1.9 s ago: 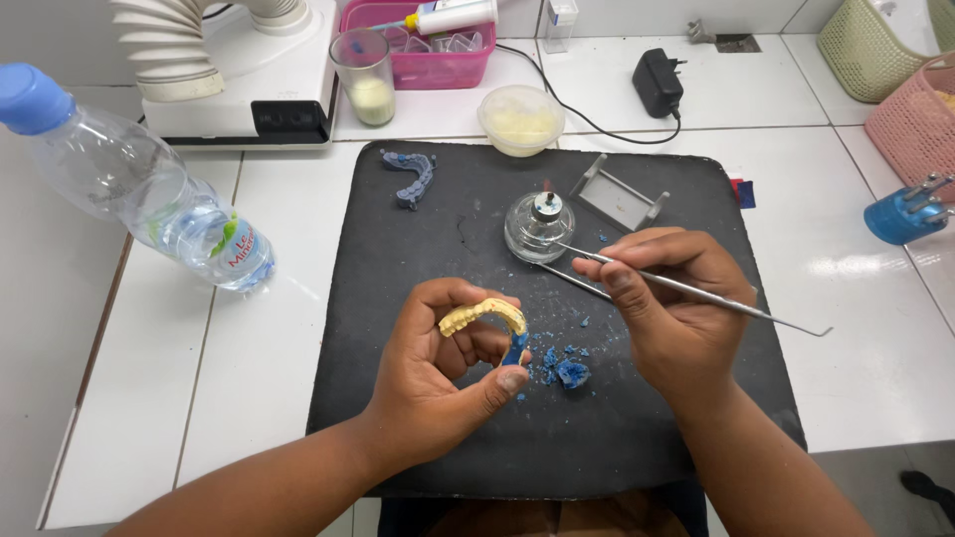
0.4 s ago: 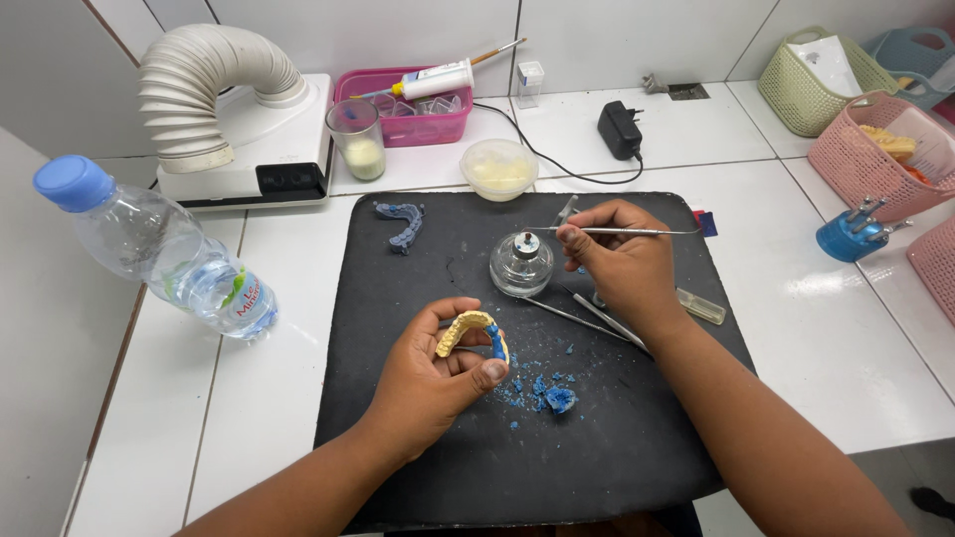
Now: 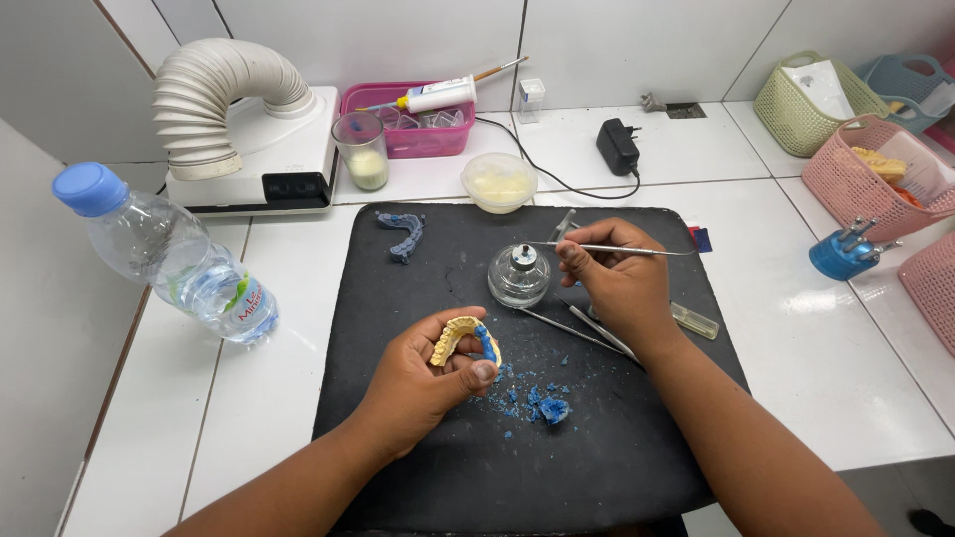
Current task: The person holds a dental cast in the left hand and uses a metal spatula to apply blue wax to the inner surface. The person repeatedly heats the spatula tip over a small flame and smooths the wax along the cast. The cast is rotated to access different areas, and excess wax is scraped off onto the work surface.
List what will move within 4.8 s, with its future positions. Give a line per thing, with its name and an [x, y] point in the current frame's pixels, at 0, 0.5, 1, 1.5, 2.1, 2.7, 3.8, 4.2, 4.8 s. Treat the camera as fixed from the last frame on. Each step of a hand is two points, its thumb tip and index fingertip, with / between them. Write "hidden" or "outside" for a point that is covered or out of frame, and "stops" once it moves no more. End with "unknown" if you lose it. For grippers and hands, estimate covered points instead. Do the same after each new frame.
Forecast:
yellow dental cast with blue wax: [467, 334] [445, 315] [446, 320] [450, 322] [453, 325] [458, 354] [446, 394] stops
metal wax spatula: [610, 249] [612, 256] [599, 315] [588, 330] [625, 255] [602, 249] [584, 390] [578, 409] [582, 410]
left hand: [490, 366]/[483, 315] [470, 343]/[458, 293] [472, 351]/[462, 296] [478, 354]/[467, 299] [481, 360]/[466, 304] [485, 372]/[467, 327] [477, 403]/[450, 377] stops
right hand: [560, 245]/[566, 242] [563, 251]/[568, 250] [569, 367]/[580, 359] [563, 389]/[568, 379] [574, 261]/[579, 258] [556, 244]/[562, 242] [518, 394]/[533, 383] [503, 410]/[515, 401] [504, 411]/[518, 402]

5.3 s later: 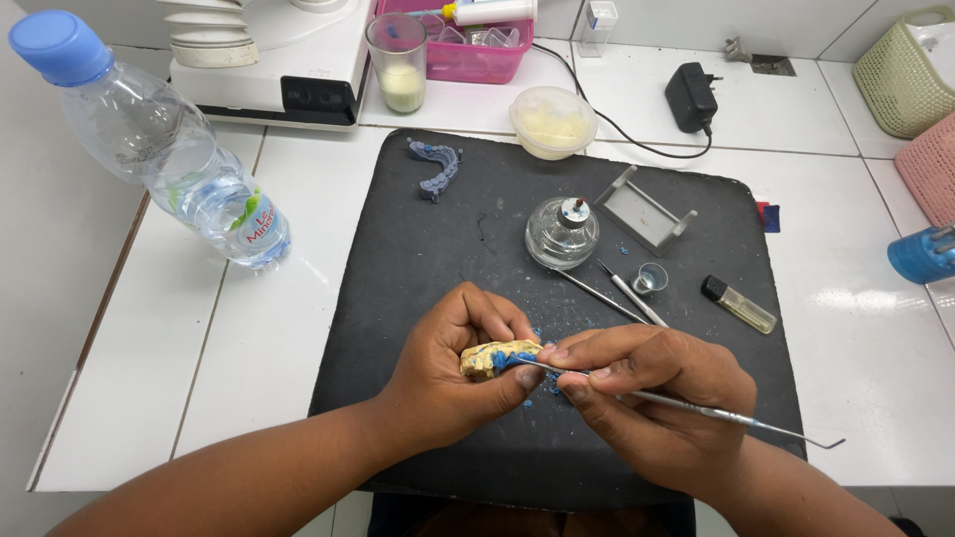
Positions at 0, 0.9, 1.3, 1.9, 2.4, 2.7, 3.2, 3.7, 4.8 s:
yellow dental cast with blue wax: [497, 358] [498, 359] [499, 358] [498, 361] [505, 354] [507, 339] [524, 332] [526, 353] [522, 316]
metal wax spatula: [671, 401] [673, 401] [673, 401] [673, 402] [713, 342] [701, 332] [753, 257] [746, 254] [681, 235]
left hand: [534, 373]/[505, 340] [537, 373]/[508, 341] [533, 375]/[507, 343] [534, 378]/[506, 343] [536, 373]/[516, 339] [537, 359]/[521, 324] [544, 347]/[539, 319] [550, 365]/[534, 337] [530, 353]/[530, 292]
right hand: [573, 386]/[595, 382] [572, 383]/[594, 372] [572, 387]/[595, 378] [574, 388]/[593, 380] [648, 339]/[661, 325] [638, 330]/[649, 318] [706, 241]/[709, 238] [688, 231]/[702, 222] [634, 220]/[639, 216]

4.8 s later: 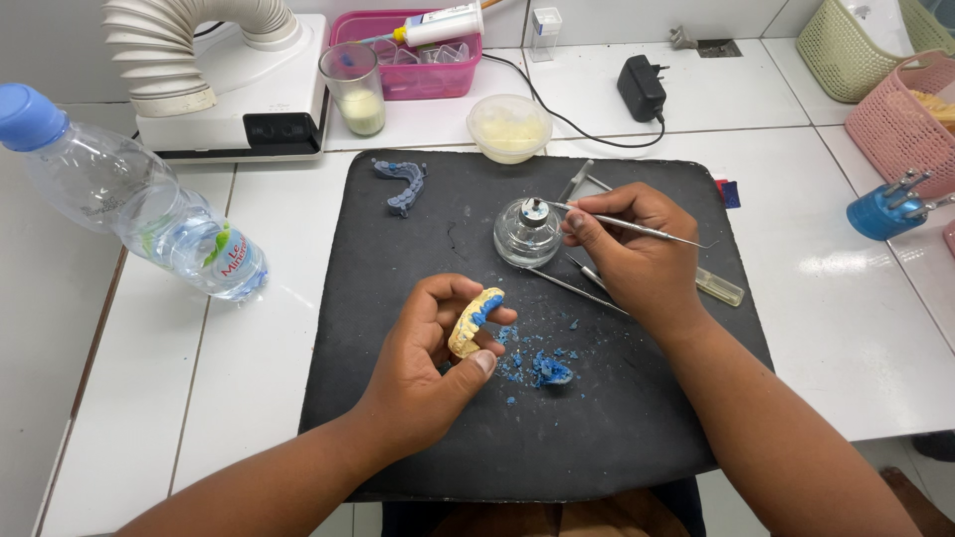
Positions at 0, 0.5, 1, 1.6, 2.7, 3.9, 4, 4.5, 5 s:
yellow dental cast with blue wax: [475, 321] [482, 319] [477, 312] [473, 307] [471, 310] [481, 318] [482, 319] [492, 321] [494, 330]
metal wax spatula: [621, 224] [621, 225] [624, 223] [632, 223] [606, 286] [637, 208] [633, 209] [626, 209] [633, 261]
left hand: [485, 355]/[479, 296] [465, 339]/[482, 296] [459, 334]/[471, 288] [458, 330]/[467, 286] [456, 329]/[465, 285] [468, 341]/[477, 287] [473, 346]/[480, 279] [492, 353]/[495, 282] [500, 368]/[492, 287]
right hand: [574, 214]/[580, 210] [569, 215]/[574, 212] [576, 213]/[582, 208] [582, 212]/[587, 207] [581, 326]/[585, 322] [595, 199]/[597, 196] [589, 201]/[589, 198] [585, 201]/[588, 198] [600, 265]/[619, 252]

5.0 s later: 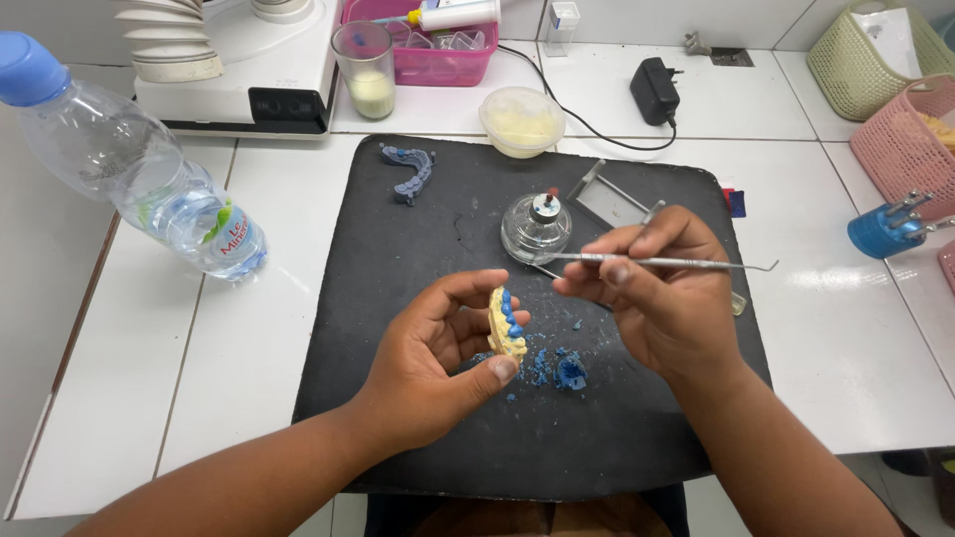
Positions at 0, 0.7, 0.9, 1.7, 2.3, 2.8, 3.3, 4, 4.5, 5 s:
yellow dental cast with blue wax: [506, 324] [504, 362] [505, 366] [504, 367] [506, 370] [507, 373] [507, 374] [509, 368] [507, 351] [501, 331]
metal wax spatula: [654, 261] [670, 349] [673, 354] [672, 357] [679, 355] [681, 358] [682, 358] [685, 342] [670, 215] [656, 215]
left hand: [510, 363]/[505, 280] [503, 406]/[521, 312] [502, 411]/[523, 317] [502, 413]/[523, 319] [503, 415]/[527, 324] [504, 421]/[525, 326] [503, 423]/[524, 330] [511, 416]/[524, 320] [524, 393]/[495, 312] [505, 369]/[504, 288]
right hand: [619, 263]/[639, 251] [593, 361]/[635, 354] [592, 368]/[635, 366] [589, 372]/[628, 378] [596, 369]/[635, 374] [598, 373]/[637, 377] [600, 370]/[638, 378] [604, 350]/[642, 355] [614, 200]/[635, 195] [600, 202]/[616, 201]

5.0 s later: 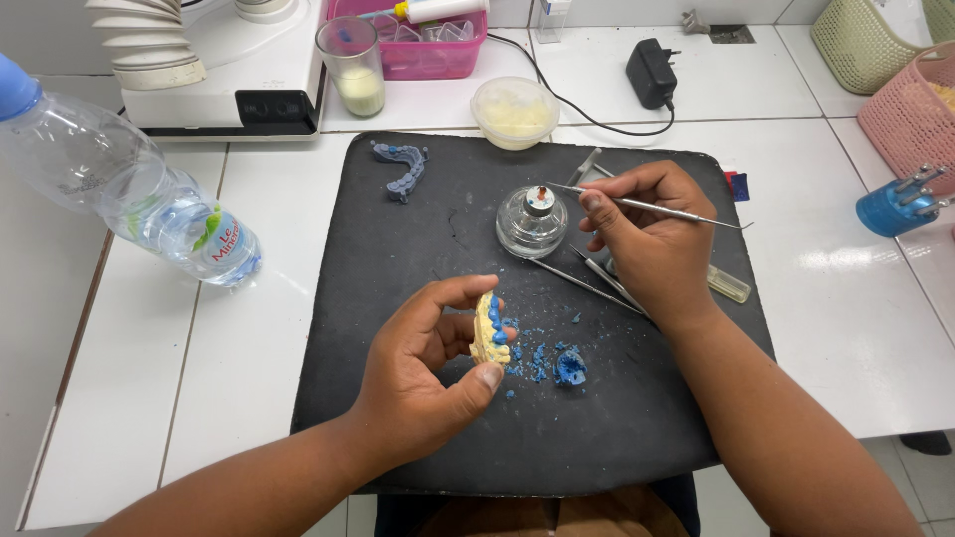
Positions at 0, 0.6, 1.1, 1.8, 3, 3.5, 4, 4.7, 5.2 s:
yellow dental cast with blue wax: [489, 330] [486, 332] [486, 333] [478, 324] [479, 324] [491, 327] [493, 325] [477, 361] [477, 367]
metal wax spatula: [646, 206] [644, 210] [641, 210] [650, 216] [614, 235] [646, 201] [647, 203] [647, 349] [646, 369]
left hand: [494, 368]/[492, 286] [489, 365]/[490, 287] [488, 367]/[489, 288] [484, 356]/[480, 282] [481, 355]/[483, 284] [491, 357]/[495, 286] [484, 351]/[502, 281] [464, 376]/[508, 325] [467, 383]/[506, 335]
right hand: [589, 194]/[606, 193] [586, 200]/[604, 197] [586, 199]/[602, 197] [583, 211]/[600, 208] [563, 251]/[577, 245] [596, 188]/[609, 186] [598, 188]/[613, 187] [577, 356]/[597, 347] [568, 380]/[589, 363]

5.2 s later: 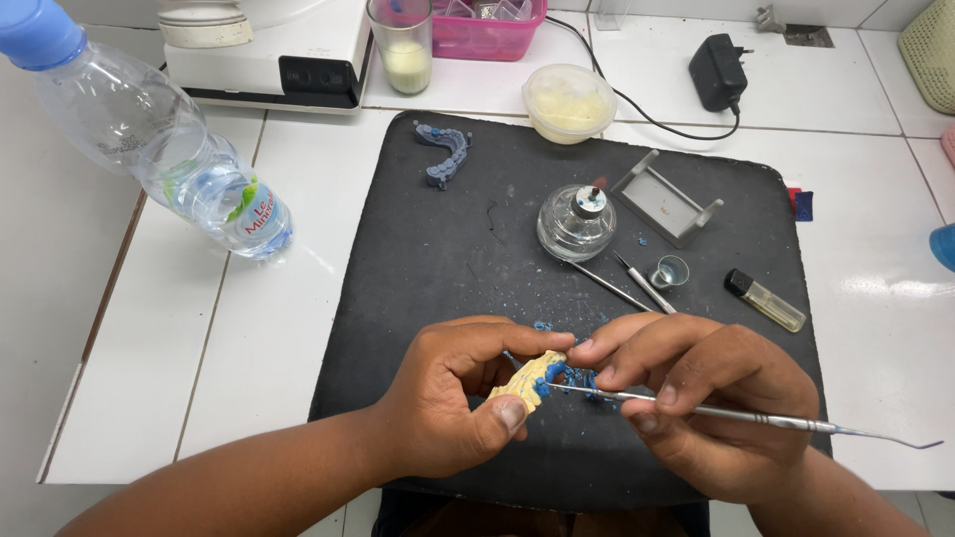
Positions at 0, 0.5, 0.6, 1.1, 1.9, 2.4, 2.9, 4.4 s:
yellow dental cast with blue wax: [530, 380] [531, 380] [531, 380] [531, 381] [529, 383] [548, 388] [541, 380] [533, 387]
metal wax spatula: [734, 415] [733, 414] [732, 413] [736, 419] [737, 421] [779, 345] [758, 365] [621, 392]
left hand: [520, 398]/[561, 348] [518, 398]/[563, 347] [519, 396]/[562, 349] [517, 396]/[561, 350] [517, 396]/[564, 352] [552, 442]/[558, 342] [557, 421]/[517, 358] [558, 419]/[533, 415]
right hand: [636, 412]/[666, 398] [633, 410]/[664, 400] [634, 410]/[663, 400] [633, 417]/[661, 404] [633, 421]/[661, 408] [726, 333]/[744, 328] [701, 367]/[710, 329] [562, 413]/[565, 388]

